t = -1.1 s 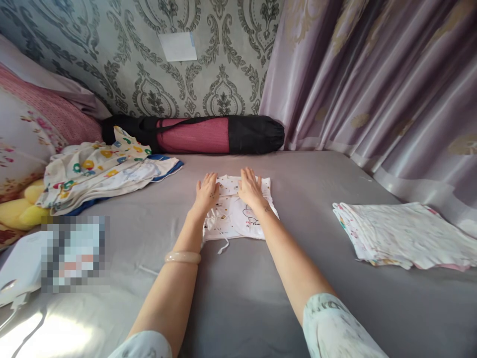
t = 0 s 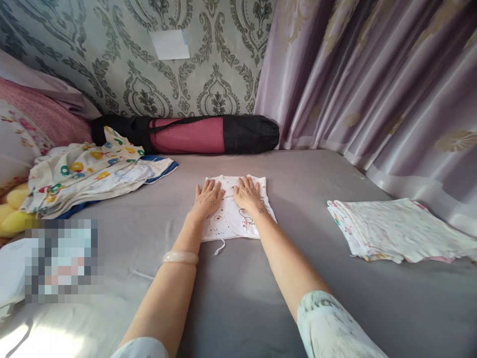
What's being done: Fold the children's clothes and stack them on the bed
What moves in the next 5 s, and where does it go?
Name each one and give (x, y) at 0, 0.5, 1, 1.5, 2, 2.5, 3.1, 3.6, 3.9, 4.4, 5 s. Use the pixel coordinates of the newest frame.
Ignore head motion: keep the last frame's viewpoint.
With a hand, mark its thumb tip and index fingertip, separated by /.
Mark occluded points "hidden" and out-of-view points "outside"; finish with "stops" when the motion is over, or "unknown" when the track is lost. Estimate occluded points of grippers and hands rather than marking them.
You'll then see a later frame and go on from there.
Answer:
white dotted baby shirt: (236, 209) (236, 209) (236, 209) (236, 209) (237, 208) (236, 214) (235, 212) (236, 214) (236, 220) (235, 202) (236, 194)
left hand: (223, 191)/(221, 184) (223, 190)/(221, 181) (223, 190)/(221, 182) (221, 193)/(221, 183) (202, 208)/(197, 202) (211, 246)/(208, 220) (203, 232)/(206, 227) (199, 239)/(210, 233) (199, 242)/(208, 237) (204, 199)/(207, 197) (209, 185)/(211, 183)
right hand: (236, 186)/(239, 179) (245, 181)/(254, 174) (247, 181)/(257, 177) (242, 191)/(244, 180) (269, 206)/(270, 202) (269, 234)/(263, 222) (272, 228)/(265, 225) (276, 233)/(259, 231) (280, 239)/(263, 240) (267, 196)/(260, 194) (266, 186)/(258, 183)

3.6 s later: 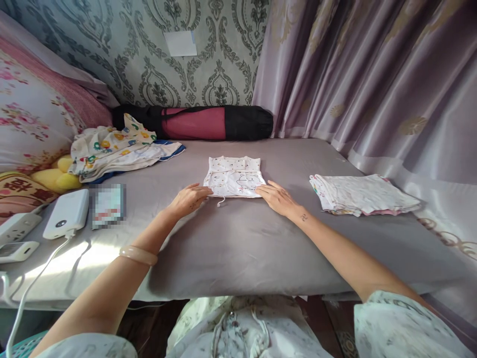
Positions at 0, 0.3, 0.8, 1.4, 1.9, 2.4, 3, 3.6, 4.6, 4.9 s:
left hand: (206, 196)/(214, 195) (206, 197)/(213, 197) (209, 170)/(212, 170) (213, 160)/(214, 160) (213, 160)/(212, 162) (211, 161)/(210, 162) (211, 160)/(210, 162) (230, 163)/(232, 165) (230, 168)/(231, 164) (229, 166)/(226, 162)
right hand: (265, 194)/(253, 194) (268, 197)/(255, 200) (259, 168)/(255, 168) (260, 162)/(254, 161) (257, 161)/(258, 160) (259, 161)/(261, 163) (259, 161)/(261, 162) (240, 163)/(237, 165) (233, 168)/(230, 162) (236, 168)/(235, 161)

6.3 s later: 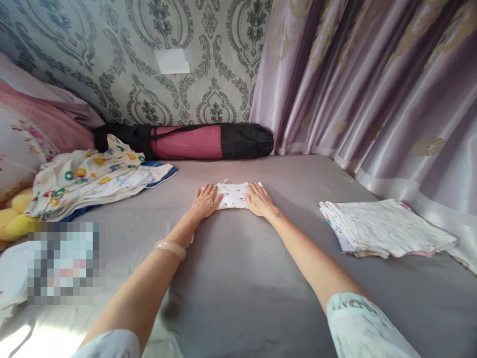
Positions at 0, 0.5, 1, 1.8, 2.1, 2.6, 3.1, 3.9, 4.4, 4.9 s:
left hand: (221, 195)/(217, 188) (228, 195)/(225, 188) (230, 194)/(227, 186) (200, 193)/(199, 185) (189, 204)/(189, 199) (187, 204)/(189, 201) (187, 205)/(190, 202) (187, 204)/(189, 200) (188, 204)/(188, 198) (197, 197)/(196, 192)

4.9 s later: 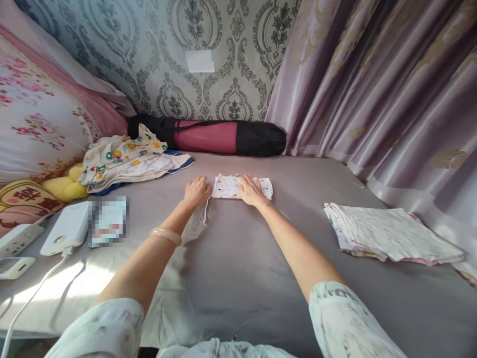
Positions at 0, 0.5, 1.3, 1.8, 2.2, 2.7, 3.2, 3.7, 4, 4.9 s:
white dotted baby shirt: (241, 188) (241, 188) (241, 188) (241, 188) (242, 189) (242, 190) (242, 189) (244, 186) (242, 176) (239, 204)
left hand: (211, 185)/(211, 181) (234, 187)/(233, 182) (236, 187)/(235, 181) (230, 185)/(228, 179) (223, 180)/(226, 179) (221, 182)/(225, 179) (223, 181)/(227, 178) (221, 176)/(224, 173) (216, 168)/(221, 164) (203, 215)/(218, 211)
right hand: (239, 185)/(238, 177) (237, 189)/(235, 181) (248, 187)/(248, 180) (256, 188)/(258, 180) (262, 184)/(257, 181) (262, 185)/(259, 180) (263, 184)/(261, 180) (267, 179)/(263, 174) (269, 172)/(265, 170) (275, 217)/(260, 215)

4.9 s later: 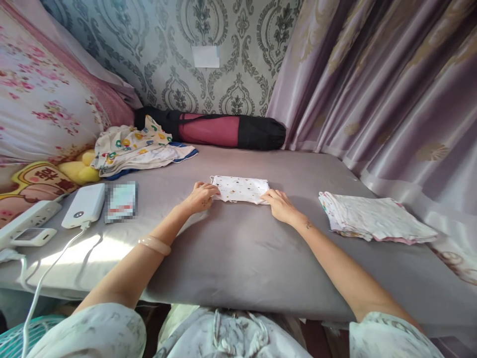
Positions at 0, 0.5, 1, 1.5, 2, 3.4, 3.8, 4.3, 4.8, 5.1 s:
left hand: (208, 199)/(221, 196) (234, 184)/(238, 178) (238, 188)/(236, 179) (233, 187)/(227, 179) (235, 185)/(231, 176) (233, 186)/(233, 179) (212, 180)/(213, 177) (205, 184)/(208, 180) (204, 181)/(209, 181) (205, 178)/(210, 182)
right hand: (274, 202)/(259, 201) (244, 185)/(242, 176) (241, 189)/(240, 180) (253, 188)/(259, 181) (252, 185)/(255, 177) (240, 185)/(241, 177) (233, 188)/(236, 179) (220, 185)/(222, 177) (216, 182)/(217, 175) (211, 185)/(213, 177)

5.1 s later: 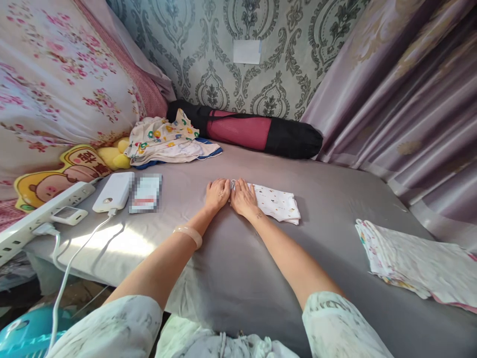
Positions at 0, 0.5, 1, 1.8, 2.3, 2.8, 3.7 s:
left hand: (227, 182)/(231, 186) (230, 182)/(232, 180) (257, 197)/(259, 190) (260, 198)/(258, 188) (257, 195)/(255, 186) (251, 195)/(249, 187) (238, 187)/(230, 189)
right hand: (233, 191)/(235, 182) (249, 191)/(250, 180) (261, 198)/(261, 188) (268, 198)/(271, 191) (275, 196)/(278, 188) (278, 200)/(281, 192) (296, 202)/(296, 206)

